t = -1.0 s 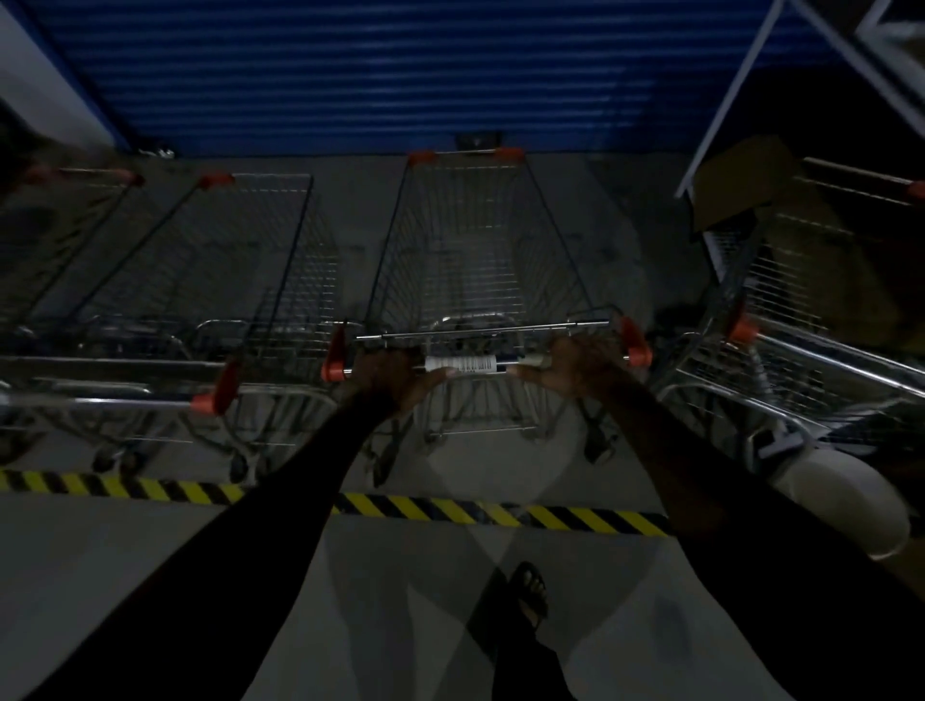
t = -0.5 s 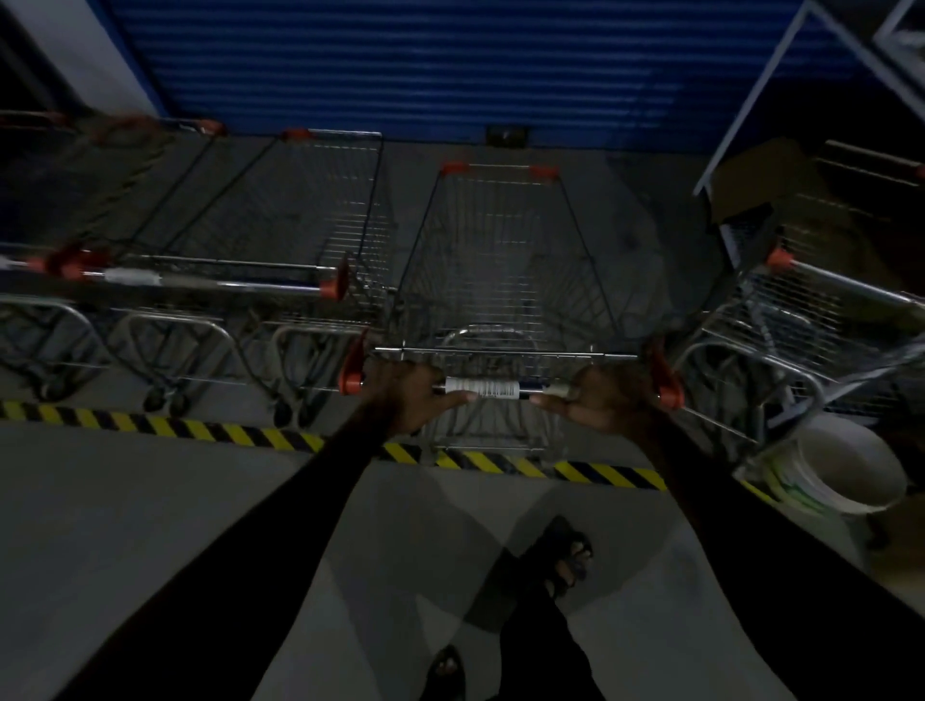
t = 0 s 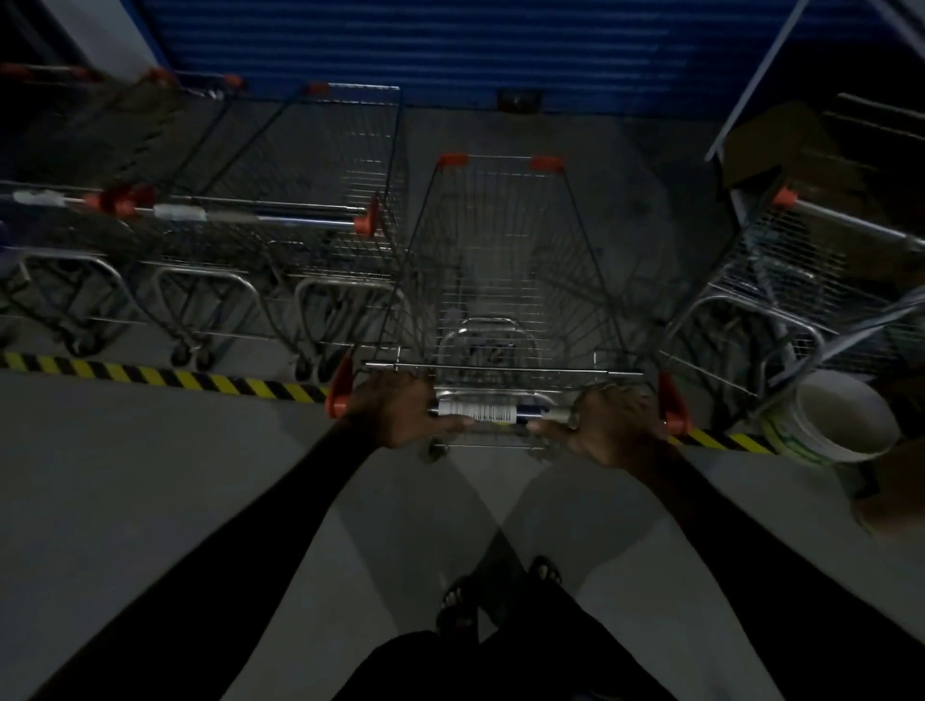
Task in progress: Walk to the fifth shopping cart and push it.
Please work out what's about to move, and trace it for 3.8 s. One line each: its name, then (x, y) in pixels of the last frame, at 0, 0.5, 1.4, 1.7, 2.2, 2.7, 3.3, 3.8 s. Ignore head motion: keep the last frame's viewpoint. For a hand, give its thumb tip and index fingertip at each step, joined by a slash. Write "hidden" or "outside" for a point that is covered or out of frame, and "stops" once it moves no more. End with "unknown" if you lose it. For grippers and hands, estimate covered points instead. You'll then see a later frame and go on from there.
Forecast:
wire shopping cart with white label on handle: (496, 296) (500, 305) (523, 238) (509, 231) (505, 221) stops
left hand: (469, 422)/(417, 414) (472, 435)/(415, 434) (518, 281)/(464, 292) (493, 269)/(439, 276) (482, 243)/(431, 255) (477, 238)/(435, 247) (479, 237)/(429, 247) (484, 233)/(451, 237)
right hand: (531, 424)/(556, 410) (537, 436)/(597, 443) (566, 271)/(598, 300) (542, 263)/(583, 283) (525, 245)/(569, 252) (518, 221)/(544, 242) (517, 238)/(554, 259) (525, 220)/(555, 244)

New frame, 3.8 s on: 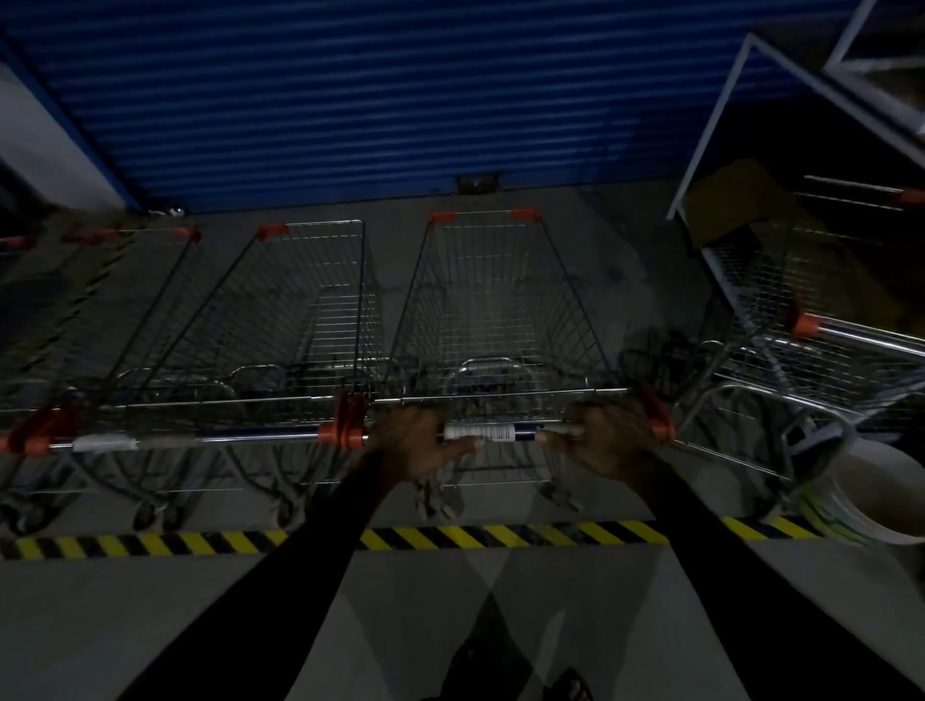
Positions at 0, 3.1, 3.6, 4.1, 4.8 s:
wire shopping cart with white label on handle: (491, 335) (462, 344) stops
wire shopping cart with plain chrome handle: (824, 318) (810, 367) (792, 449) (765, 500) (768, 511)
left hand: (482, 435)/(441, 426) outside outside outside outside
right hand: (532, 430)/(564, 423) outside outside outside outside

